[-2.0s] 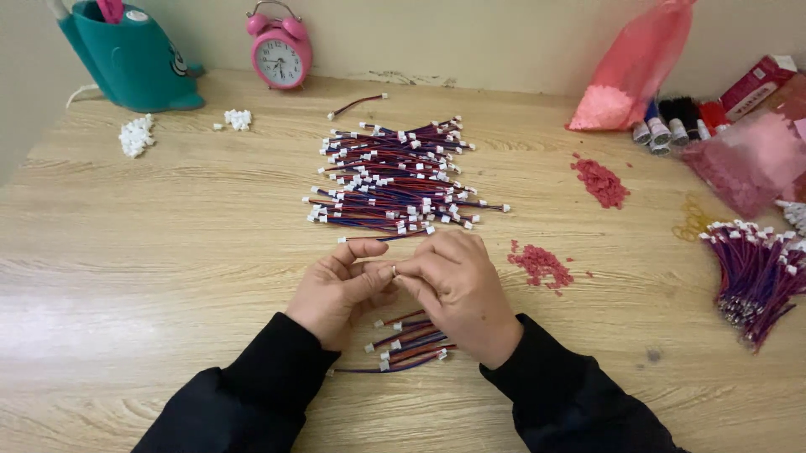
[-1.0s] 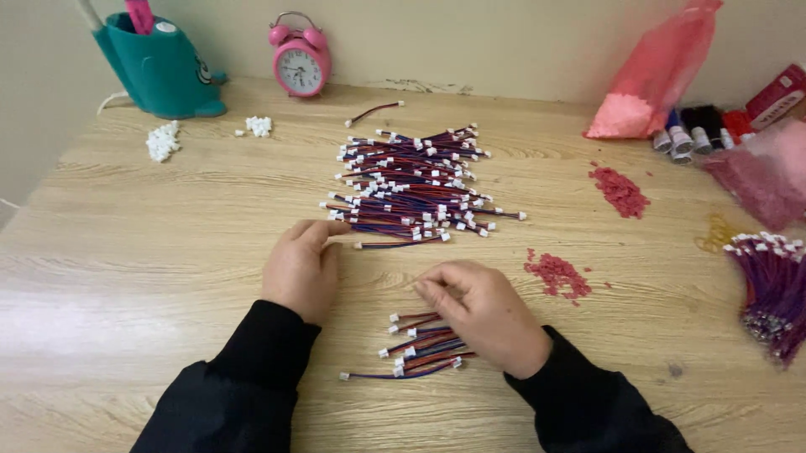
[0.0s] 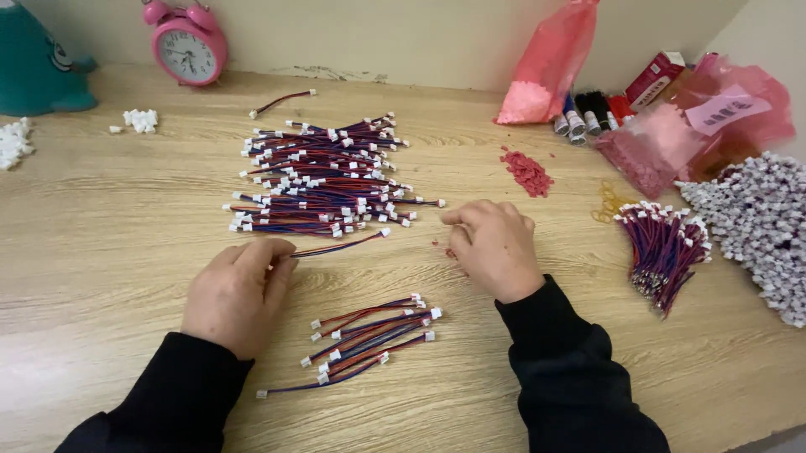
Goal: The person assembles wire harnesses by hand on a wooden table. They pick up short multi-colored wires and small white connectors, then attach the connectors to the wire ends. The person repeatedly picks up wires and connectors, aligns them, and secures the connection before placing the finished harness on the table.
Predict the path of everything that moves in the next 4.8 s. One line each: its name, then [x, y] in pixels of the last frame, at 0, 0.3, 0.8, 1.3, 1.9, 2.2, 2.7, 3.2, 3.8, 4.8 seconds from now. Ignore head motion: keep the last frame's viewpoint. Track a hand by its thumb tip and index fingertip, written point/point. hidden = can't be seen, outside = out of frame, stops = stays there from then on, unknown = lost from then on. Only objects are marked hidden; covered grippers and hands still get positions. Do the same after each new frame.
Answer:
short red-blue wire with white connectors: [336, 248] [337, 255] [341, 262] [324, 265] [330, 273] [335, 276] [337, 267] [344, 268] [339, 273] [361, 282]
left hand: [289, 263]/[286, 252] [300, 272]/[299, 257] [298, 261]/[304, 251] [298, 255]/[306, 255] [312, 264]/[320, 262] [316, 271]/[322, 266] [319, 269]/[315, 258] [329, 276]/[323, 257] [318, 268]/[313, 247] [335, 282]/[326, 248]
right hand: [456, 232]/[444, 224] [436, 244]/[438, 240] [407, 235]/[405, 228] [353, 268]/[346, 266] [343, 276]/[338, 262] [344, 275]/[336, 265] [335, 269]/[331, 261] [325, 271]/[323, 256] [325, 275]/[322, 269] [342, 285]/[331, 279]

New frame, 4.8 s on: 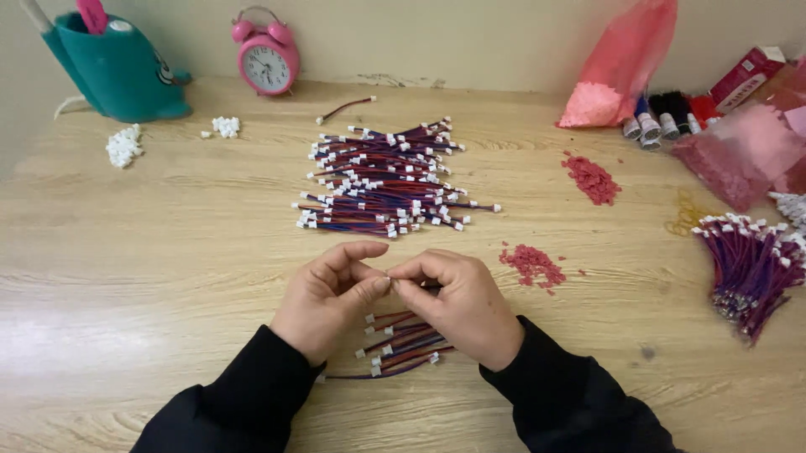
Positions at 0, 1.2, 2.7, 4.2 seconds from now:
short red-blue wire with white connectors: [416, 283] [423, 311] stops
short red-blue wire with white connectors: hidden [373, 240] [360, 241] [409, 279]
left hand: [391, 281]/[384, 248] [344, 259]/[346, 246] [335, 268]/[325, 254] [391, 277]/[392, 288]
right hand: [399, 284]/[389, 278] [518, 249]/[503, 241] [454, 249]/[450, 227] [404, 283]/[389, 274]

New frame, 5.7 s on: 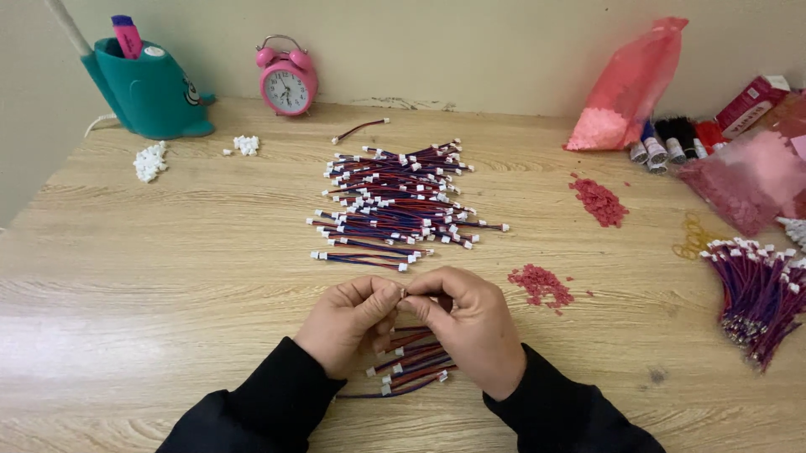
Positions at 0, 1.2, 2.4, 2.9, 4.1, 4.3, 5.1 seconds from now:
short red-blue wire with white connectors: [422, 297] [435, 321] stops
short red-blue wire with white connectors: [366, 257] [366, 257] [380, 258] [370, 260] [408, 257] [401, 283] [410, 294]
left hand: [394, 291]/[397, 304] [314, 263]/[309, 242] [336, 262]/[336, 254] [326, 266]/[331, 255] [381, 283]/[383, 270] [387, 289]/[393, 276] [399, 299]/[394, 282]
right hand: [402, 301]/[407, 295] [449, 265]/[441, 259] [503, 267]/[499, 260] [483, 269]/[487, 265] [418, 306]/[411, 292] [417, 305]/[410, 287] [411, 300]/[401, 287]

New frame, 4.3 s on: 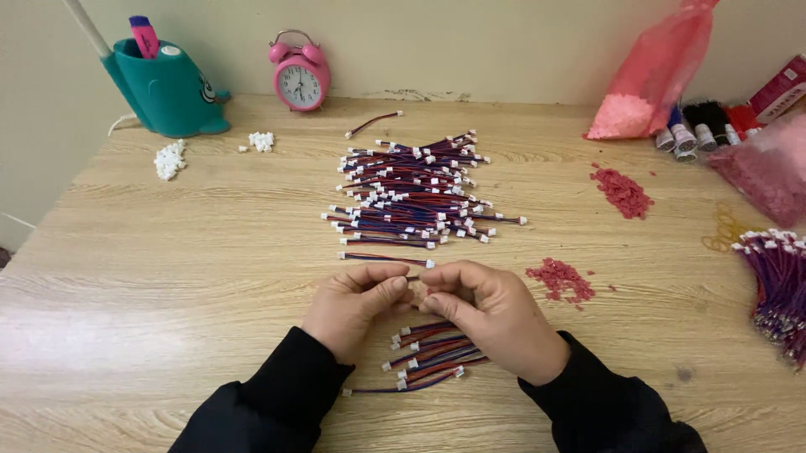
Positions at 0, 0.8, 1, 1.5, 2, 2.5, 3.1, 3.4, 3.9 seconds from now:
short red-blue wire with white connectors: [414, 278] [423, 290] [423, 293] [422, 295] [430, 299] [433, 298] [448, 325] stops
left hand: [401, 284]/[407, 272] [413, 294]/[408, 277] [421, 297]/[414, 275] [417, 292]/[409, 268] [416, 299]/[408, 270] [417, 297]/[409, 265] [354, 269]/[349, 251] [347, 267]/[348, 254] [347, 265]/[344, 256]
right hand: [431, 301]/[424, 282] [425, 295]/[415, 283] [423, 296]/[416, 289] [419, 300]/[415, 296] [430, 301]/[418, 292] [431, 299]/[416, 288] [494, 253]/[481, 244] [542, 256]/[533, 257] [539, 263]/[528, 259]

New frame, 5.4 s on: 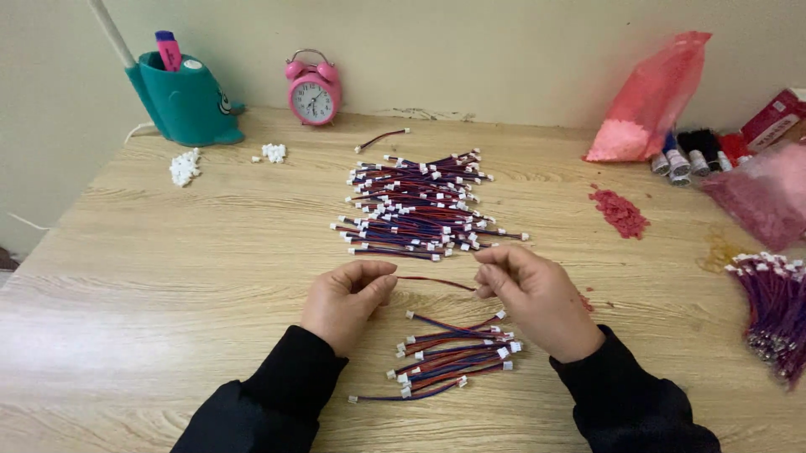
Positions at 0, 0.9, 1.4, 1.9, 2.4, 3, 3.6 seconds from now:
short red-blue wire with white connectors: [435, 281] [438, 285] [429, 295] [428, 303] [433, 308] [438, 328] [451, 326]
left hand: [392, 280]/[392, 270] [408, 291]/[406, 274] [418, 297]/[415, 277] [417, 298]/[411, 271] [422, 304]/[417, 274] [341, 257]/[354, 234] [355, 267]/[355, 248]
right hand: [485, 271]/[474, 265] [438, 294]/[430, 284] [426, 295]/[416, 285] [424, 297]/[419, 293] [433, 305]/[426, 299] [432, 306]/[419, 288] [526, 296]/[528, 292]

